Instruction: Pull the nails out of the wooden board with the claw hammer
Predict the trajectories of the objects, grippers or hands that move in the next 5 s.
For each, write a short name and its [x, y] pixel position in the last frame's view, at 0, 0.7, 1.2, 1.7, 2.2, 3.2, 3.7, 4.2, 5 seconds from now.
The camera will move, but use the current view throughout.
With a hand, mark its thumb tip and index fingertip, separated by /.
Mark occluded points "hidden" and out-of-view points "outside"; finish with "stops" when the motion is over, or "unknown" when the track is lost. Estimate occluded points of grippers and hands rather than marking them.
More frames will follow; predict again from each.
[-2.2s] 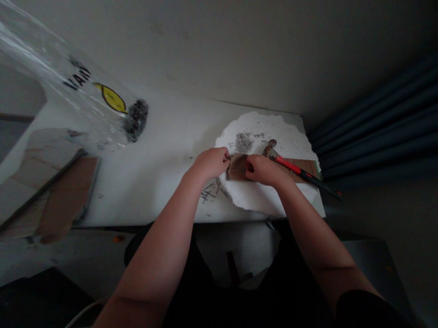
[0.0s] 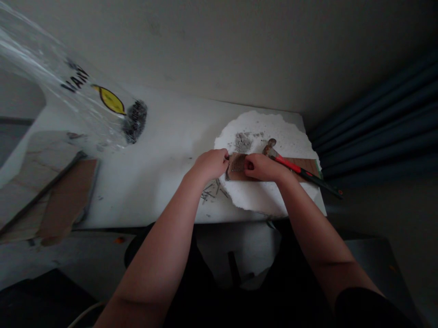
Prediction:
left hand: [226, 162]/[228, 160] [226, 162]/[227, 160] [226, 162]/[228, 160] [224, 161]/[228, 160] [226, 167]/[229, 162] [244, 170]/[242, 155] [212, 165]/[211, 164] [210, 190]/[209, 185] [215, 180]/[212, 177]
right hand: [248, 172]/[247, 172] [245, 172]/[246, 172] [248, 172]/[247, 171] [249, 170]/[250, 169] [250, 170]/[251, 169] [253, 161]/[255, 161] [248, 164]/[249, 164] [249, 171]/[247, 171] [246, 172]/[247, 172]

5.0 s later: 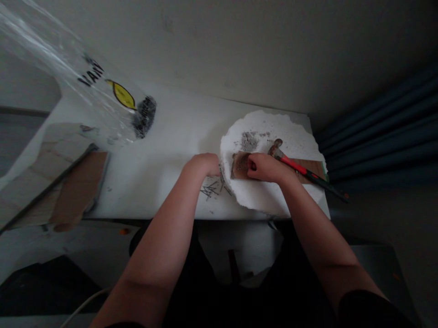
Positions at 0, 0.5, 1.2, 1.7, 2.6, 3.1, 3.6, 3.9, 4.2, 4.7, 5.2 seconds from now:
left hand: [220, 177]/[216, 174] [222, 177]/[218, 175] [222, 177]/[221, 175] [221, 176]/[220, 174] [223, 177]/[222, 174] [223, 176]/[220, 173] [242, 158]/[243, 160] [241, 165]/[240, 166] [211, 177]/[211, 175] [213, 183]/[213, 177] [221, 181]/[218, 172]
right hand: [251, 171]/[251, 170] [248, 172]/[250, 170] [250, 170]/[251, 169] [251, 171]/[252, 170] [251, 169]/[250, 173] [251, 170]/[251, 171] [247, 160]/[250, 161] [244, 159]/[246, 158] [252, 170]/[246, 167] [250, 170]/[244, 167] [249, 170]/[235, 161]

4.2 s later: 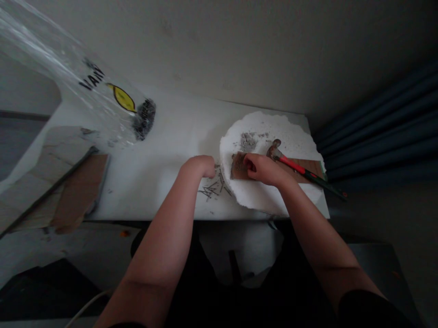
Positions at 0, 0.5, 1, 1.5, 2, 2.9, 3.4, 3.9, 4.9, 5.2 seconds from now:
left hand: [211, 178]/[211, 176] [213, 184]/[212, 179] [221, 182]/[218, 173] stops
right hand: [251, 171]/[246, 168] [249, 171]/[243, 168] [249, 170]/[235, 162] [248, 171]/[234, 161] [248, 171]/[235, 161] [251, 170]/[235, 157] [250, 170]/[235, 160] [254, 165]/[239, 161] [249, 169]/[236, 156] [248, 168]/[233, 153]

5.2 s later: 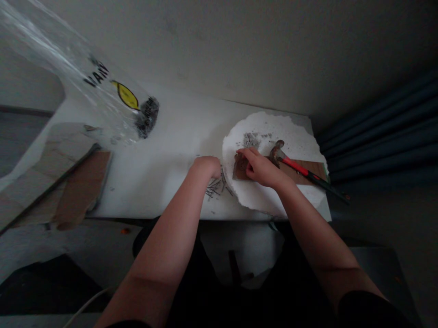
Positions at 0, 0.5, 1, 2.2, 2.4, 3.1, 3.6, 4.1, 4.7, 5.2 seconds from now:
left hand: [217, 178]/[215, 171] [224, 182]/[222, 172] [226, 181]/[222, 173] [224, 175]/[224, 176] [216, 183]/[215, 180] [217, 183]/[217, 178] [240, 175]/[241, 165] [215, 176]/[213, 172] [221, 177]/[217, 171] [223, 177]/[219, 171]
right hand: [251, 168]/[236, 153] [249, 171]/[234, 154] [249, 171]/[235, 156] [249, 165]/[238, 153] [249, 168]/[233, 151] [247, 170]/[230, 150] [251, 165]/[236, 139] [246, 169]/[231, 150] [244, 170]/[229, 151] [244, 170]/[230, 154]

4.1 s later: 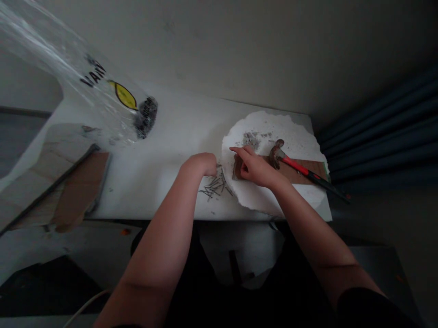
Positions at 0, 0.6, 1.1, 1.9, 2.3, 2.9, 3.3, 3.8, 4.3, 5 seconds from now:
right hand: [245, 169]/[229, 150] [243, 170]/[228, 151] [243, 170]/[228, 154] [244, 169]/[231, 153] [244, 171]/[242, 170] stops

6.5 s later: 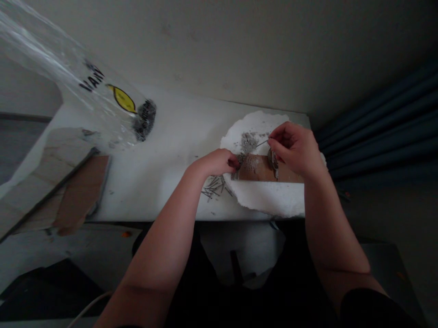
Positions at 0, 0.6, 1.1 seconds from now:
left hand: [233, 171]/[239, 170] [235, 175]/[239, 169] [231, 147]/[233, 147]
right hand: [267, 141]/[270, 141] [260, 144]/[265, 145] [238, 176]/[237, 178]

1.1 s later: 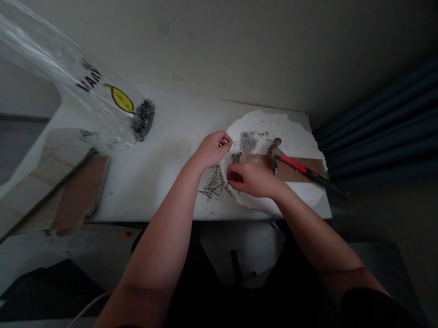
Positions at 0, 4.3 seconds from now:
left hand: [230, 147]/[232, 147] [209, 178]/[207, 175]

